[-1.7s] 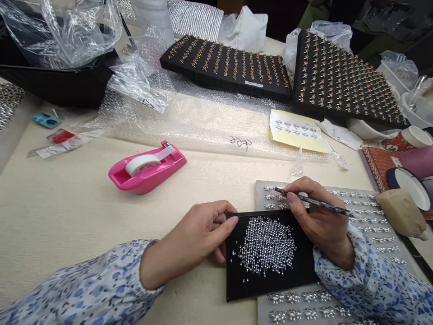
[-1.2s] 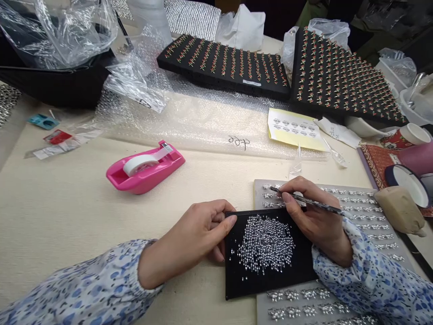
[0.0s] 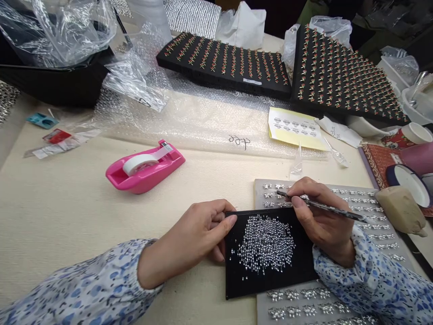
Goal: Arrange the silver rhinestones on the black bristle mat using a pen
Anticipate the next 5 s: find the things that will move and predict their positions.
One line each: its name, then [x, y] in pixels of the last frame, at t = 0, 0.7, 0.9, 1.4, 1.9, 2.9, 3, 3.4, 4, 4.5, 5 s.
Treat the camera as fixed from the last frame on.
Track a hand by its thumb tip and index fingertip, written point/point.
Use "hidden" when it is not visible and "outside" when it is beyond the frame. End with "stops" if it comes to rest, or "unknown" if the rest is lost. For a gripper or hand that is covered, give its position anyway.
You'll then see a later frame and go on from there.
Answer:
patterned rhinestone picker pen: [321, 206] [321, 227] [328, 222] [313, 198] [313, 197] [324, 226] [324, 227] [322, 229] [323, 228] [312, 197] [312, 197]
right hand: [296, 203]/[291, 198] [295, 226]/[289, 228] [300, 218]/[294, 215] [288, 194]/[285, 192] [288, 194]/[285, 192] [298, 225]/[293, 227] [297, 225]/[291, 227] [297, 228]/[292, 230] [297, 227]/[291, 228] [290, 196]/[287, 192] [291, 195]/[288, 192]

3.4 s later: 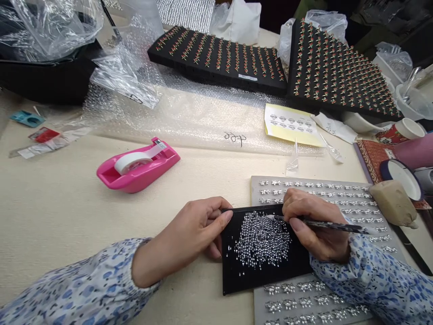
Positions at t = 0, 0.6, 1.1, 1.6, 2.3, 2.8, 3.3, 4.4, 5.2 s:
patterned rhinestone picker pen: [317, 224] [318, 223] [307, 193] [307, 193] [307, 193] [306, 193] [311, 194] [325, 217] [316, 187]
right hand: [293, 223]/[287, 225] [292, 223]/[286, 224] [286, 192]/[283, 188] [287, 192]/[283, 189] [286, 192]/[283, 189] [286, 193]/[283, 190] [289, 192]/[286, 187] [302, 218]/[297, 219] [296, 186]/[291, 185]

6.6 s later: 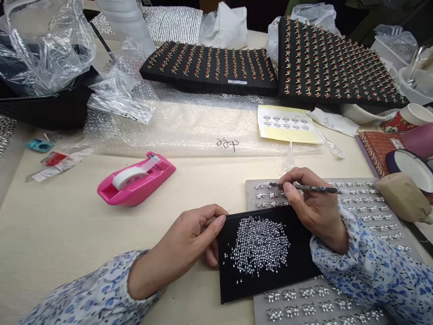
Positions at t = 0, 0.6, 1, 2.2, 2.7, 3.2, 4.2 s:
patterned rhinestone picker pen: [304, 188] [315, 192] [324, 225] [308, 192] [307, 191] [309, 194] [311, 194]
right hand: [286, 187]/[283, 186] [293, 193]/[288, 193] [298, 226]/[295, 230] [287, 191]/[282, 189] [285, 190]/[281, 188] [290, 194]/[285, 192] [288, 195]/[284, 191]

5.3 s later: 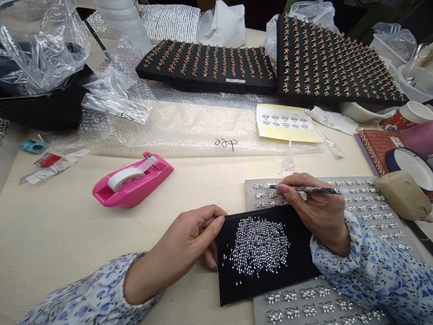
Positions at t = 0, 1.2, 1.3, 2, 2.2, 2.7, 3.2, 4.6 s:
patterned rhinestone picker pen: [304, 189] [325, 219] [328, 211] [305, 188] [305, 188] [306, 188] [320, 225] [304, 190]
right hand: [281, 190]/[280, 188] [299, 217]/[291, 218] [297, 207]/[291, 205] [283, 189]/[280, 186] [283, 188]/[280, 186] [284, 188]/[280, 186] [295, 224]/[289, 227] [280, 191]/[278, 187]

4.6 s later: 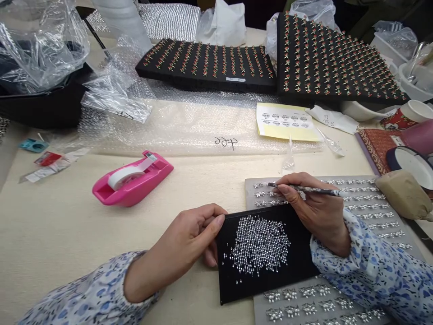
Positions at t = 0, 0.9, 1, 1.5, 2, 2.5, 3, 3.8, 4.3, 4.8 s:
patterned rhinestone picker pen: [304, 189] [312, 228] [311, 226] [315, 205] [303, 202] [303, 202] [305, 202] [311, 221] [307, 221] [307, 221]
right hand: [281, 190]/[278, 186] [289, 227]/[282, 229] [286, 226]/[280, 227] [288, 204]/[281, 199] [282, 200]/[274, 197] [281, 200]/[277, 200] [280, 201]/[276, 200] [287, 220]/[278, 223] stops

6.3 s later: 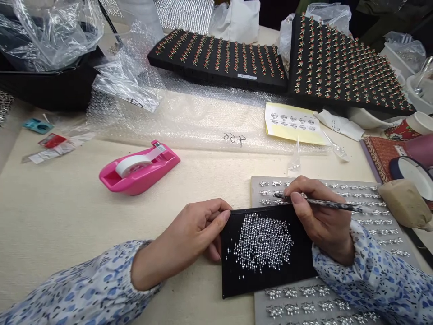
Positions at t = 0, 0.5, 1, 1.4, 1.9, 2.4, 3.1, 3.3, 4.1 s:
patterned rhinestone picker pen: [316, 201] [312, 201] [323, 210] [317, 225] [323, 206] [312, 200] [313, 201] [312, 201] [315, 227]
right hand: [294, 199]/[288, 199] [290, 199]/[285, 200] [296, 208]/[290, 208] [293, 224]/[288, 226] [297, 203]/[291, 202] [287, 198]/[284, 196] [288, 198]/[285, 198] [288, 199]/[285, 199] [289, 225]/[283, 227]

